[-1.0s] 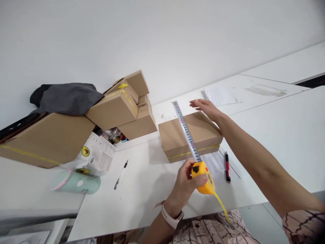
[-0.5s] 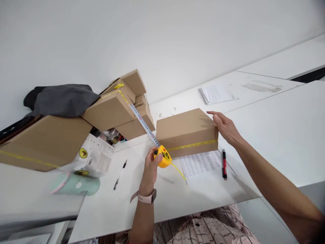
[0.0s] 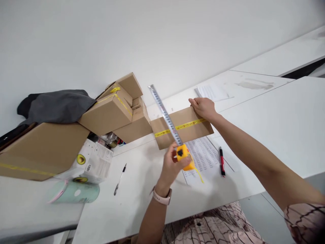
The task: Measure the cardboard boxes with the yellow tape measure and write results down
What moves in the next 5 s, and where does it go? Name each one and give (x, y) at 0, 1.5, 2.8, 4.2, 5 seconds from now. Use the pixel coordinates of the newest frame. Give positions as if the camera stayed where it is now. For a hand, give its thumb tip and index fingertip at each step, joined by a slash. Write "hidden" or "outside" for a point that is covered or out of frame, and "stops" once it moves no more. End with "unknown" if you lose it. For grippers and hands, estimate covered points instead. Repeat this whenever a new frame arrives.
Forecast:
yellow tape measure: (184, 157) (202, 149) (197, 166) (198, 179) (187, 176)
red and black pen: (222, 161) (222, 161) (222, 161) (222, 160) (232, 166)
left hand: (191, 157)/(183, 147) (213, 150)/(200, 141) (207, 172)/(196, 158) (201, 186)/(190, 162) (235, 207)/(227, 179)
right hand: (190, 100)/(193, 109) (183, 104)/(191, 109) (190, 104)/(194, 113) (217, 162)/(218, 155) (231, 160)/(224, 158)

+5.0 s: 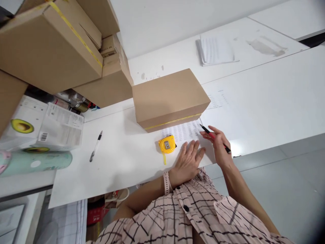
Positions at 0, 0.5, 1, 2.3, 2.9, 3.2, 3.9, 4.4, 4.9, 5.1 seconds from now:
red and black pen: (215, 138) (219, 139) (217, 139) (218, 138) (219, 138) (219, 138) (219, 137) (219, 137) (223, 139) (216, 138)
right hand: (217, 134)/(208, 130) (202, 133)/(207, 138) (201, 134)/(206, 140) (202, 134)/(207, 139) (203, 134)/(207, 139) (203, 134)/(207, 139) (203, 134)/(208, 139) (203, 134)/(208, 139) (208, 130)/(211, 133) (209, 132)/(209, 128)

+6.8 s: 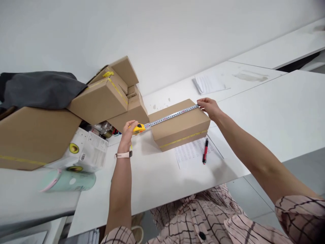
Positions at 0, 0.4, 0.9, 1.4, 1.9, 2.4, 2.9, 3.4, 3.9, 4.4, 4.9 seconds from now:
yellow tape measure: (139, 129) (144, 126) (143, 128) (142, 131) (145, 140) (196, 154) (207, 155) (206, 152) (196, 140) (154, 162) (147, 134)
cardboard box with yellow tape stripe: (179, 125) (179, 125) (179, 125) (179, 125) (179, 125) (179, 125) (179, 125) (179, 125) (179, 125) (179, 125) (178, 118)
left hand: (138, 121)/(136, 122) (144, 120)/(143, 119) (144, 121)/(144, 122) (141, 124)/(142, 125) (148, 133)/(148, 130) (195, 142)/(195, 144) (204, 142)/(202, 147) (203, 139)/(199, 140) (190, 128)/(195, 132) (150, 158)/(148, 151) (142, 129)/(143, 126)
right hand: (195, 103)/(198, 102) (192, 106)/(191, 106) (191, 106)/(187, 107) (190, 107)/(192, 107) (193, 100)/(197, 104) (168, 103)/(171, 106) (169, 107)/(175, 108) (169, 106)/(174, 107) (167, 107)/(173, 109) (212, 104)/(204, 107) (186, 93)/(186, 99)

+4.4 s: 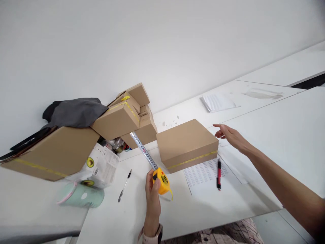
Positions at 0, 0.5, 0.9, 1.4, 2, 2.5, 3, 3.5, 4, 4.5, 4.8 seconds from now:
yellow tape measure: (161, 182) (156, 152) (198, 176) (201, 171) (208, 170) (207, 166) (208, 166) (209, 167) (177, 178) (193, 203) (200, 212)
cardboard box with yellow tape stripe: (187, 145) (185, 138) (182, 137) (181, 139) (182, 139) (182, 140) (183, 140) (183, 141) (185, 146) stops
left hand: (158, 177)/(156, 170) (152, 148)/(152, 144) (198, 169)/(195, 164) (202, 163)/(197, 161) (210, 163)/(202, 158) (208, 160)/(201, 155) (210, 158)/(202, 155) (209, 159)/(203, 156) (177, 176)/(168, 166) (200, 213)/(192, 187) (211, 229)/(197, 188)
right hand: (220, 124)/(212, 126) (193, 114)/(194, 118) (189, 117)/(181, 113) (190, 120)/(178, 120) (189, 120)/(178, 119) (189, 120)/(179, 119) (191, 121)/(180, 120) (191, 121)/(180, 119) (188, 133)/(187, 127) (216, 148)/(206, 139) (217, 167)/(211, 171)

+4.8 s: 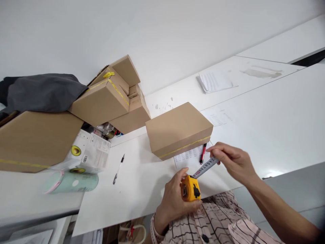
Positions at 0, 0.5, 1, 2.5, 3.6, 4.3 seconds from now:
yellow tape measure: (190, 189) (168, 150) (165, 134) (164, 126) stops
red and black pen: (203, 153) (203, 154) (204, 156) (234, 153) (230, 148) (228, 149)
left hand: (200, 203)/(189, 170) (177, 156)/(173, 145) (174, 144)/(173, 132) (210, 165)/(208, 155) unknown
right hand: (212, 151)/(205, 154) (201, 152)/(201, 151) (204, 150)/(204, 151) (235, 145)/(224, 146) (214, 147)/(221, 152) (213, 147)/(220, 153)

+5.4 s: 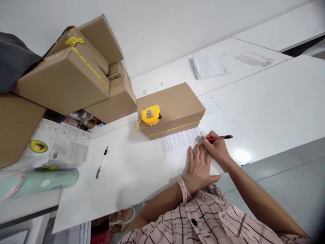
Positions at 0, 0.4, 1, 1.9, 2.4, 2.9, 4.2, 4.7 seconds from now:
yellow tape measure: (151, 115) (151, 115) (151, 115) (151, 115) (151, 115) (151, 115) (164, 141) (121, 116)
red and black pen: (217, 138) (218, 138) (218, 138) (219, 138) (223, 137) (209, 139) hidden (207, 141)
left hand: (221, 176)/(209, 149) (221, 176)/(209, 150) (221, 176)/(209, 149) (221, 176)/(209, 150) (221, 176)/(209, 150) (220, 179)/(210, 154) (171, 151)/(161, 127) (122, 112)/(115, 111)
right hand: (202, 138)/(208, 142) (203, 136)/(209, 142) (203, 138)/(209, 142) (204, 137)/(210, 141) (207, 135)/(211, 140) (212, 137)/(202, 130) (179, 141)/(184, 141) (195, 89)/(201, 95)

